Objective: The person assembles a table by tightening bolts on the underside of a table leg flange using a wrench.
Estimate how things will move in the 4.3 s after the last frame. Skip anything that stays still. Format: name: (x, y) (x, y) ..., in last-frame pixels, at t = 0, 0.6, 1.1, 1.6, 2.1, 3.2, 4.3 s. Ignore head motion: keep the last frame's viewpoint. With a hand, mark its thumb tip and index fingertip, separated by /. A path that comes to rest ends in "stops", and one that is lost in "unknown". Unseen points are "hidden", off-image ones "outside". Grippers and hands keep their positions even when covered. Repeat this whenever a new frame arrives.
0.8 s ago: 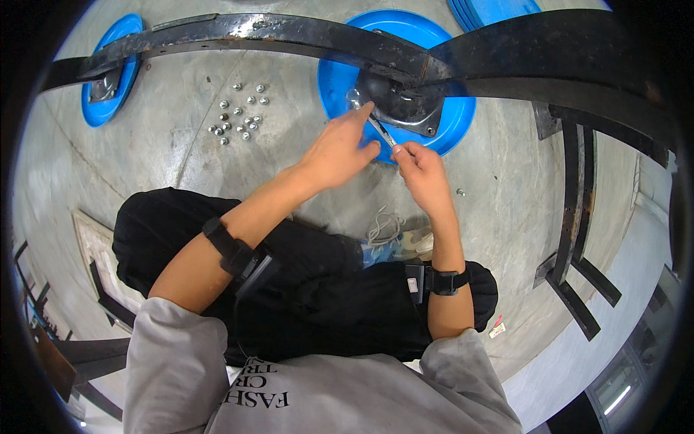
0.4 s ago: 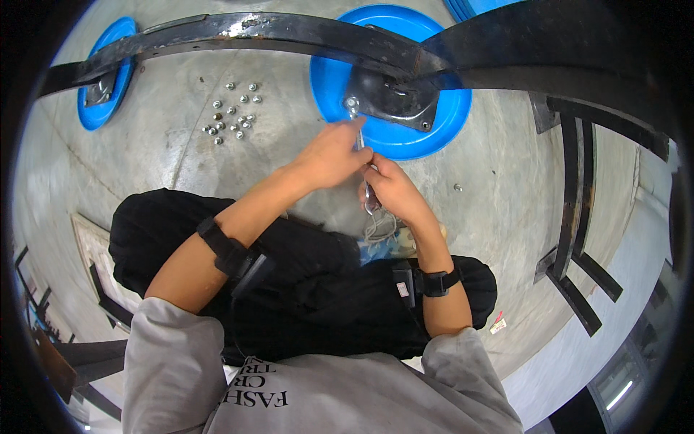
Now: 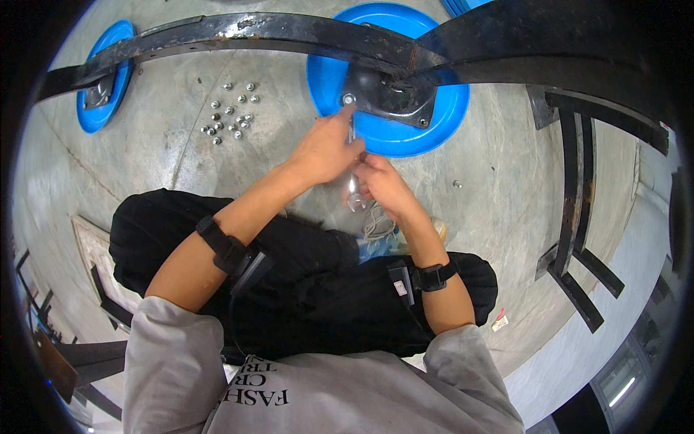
silver combination wrench: (352, 152) (387, 126) (356, 151) (345, 153) (397, 133) (350, 152) (351, 152)
left hand: (359, 141)/(351, 112) (368, 147)/(360, 108) (364, 142)/(355, 111) (356, 152)/(348, 110) outside (352, 159)/(345, 119) (358, 151)/(350, 127)
right hand: (353, 163)/(342, 167) (403, 146)/(403, 151) (355, 168)/(345, 168) (342, 169)/(333, 170) (410, 150)/(407, 156) (354, 170)/(341, 170) (353, 166)/(339, 168)

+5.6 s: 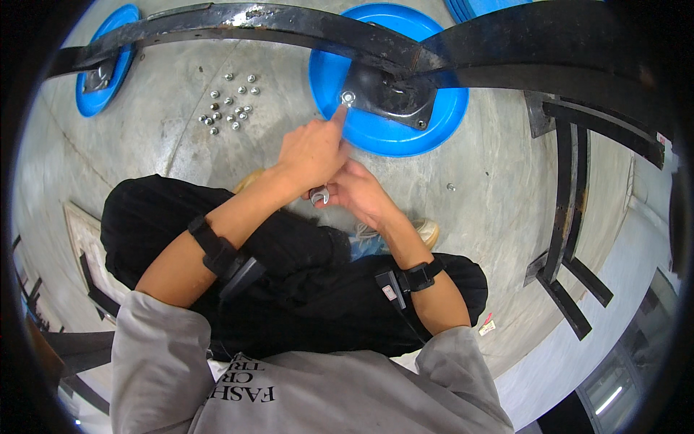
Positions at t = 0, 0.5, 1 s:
left hand: (341, 145)/(337, 110) (331, 141)/(339, 110) (328, 134)/(338, 107)
right hand: (330, 169)/(317, 166) (326, 172)/(312, 170) (318, 182)/(304, 169)

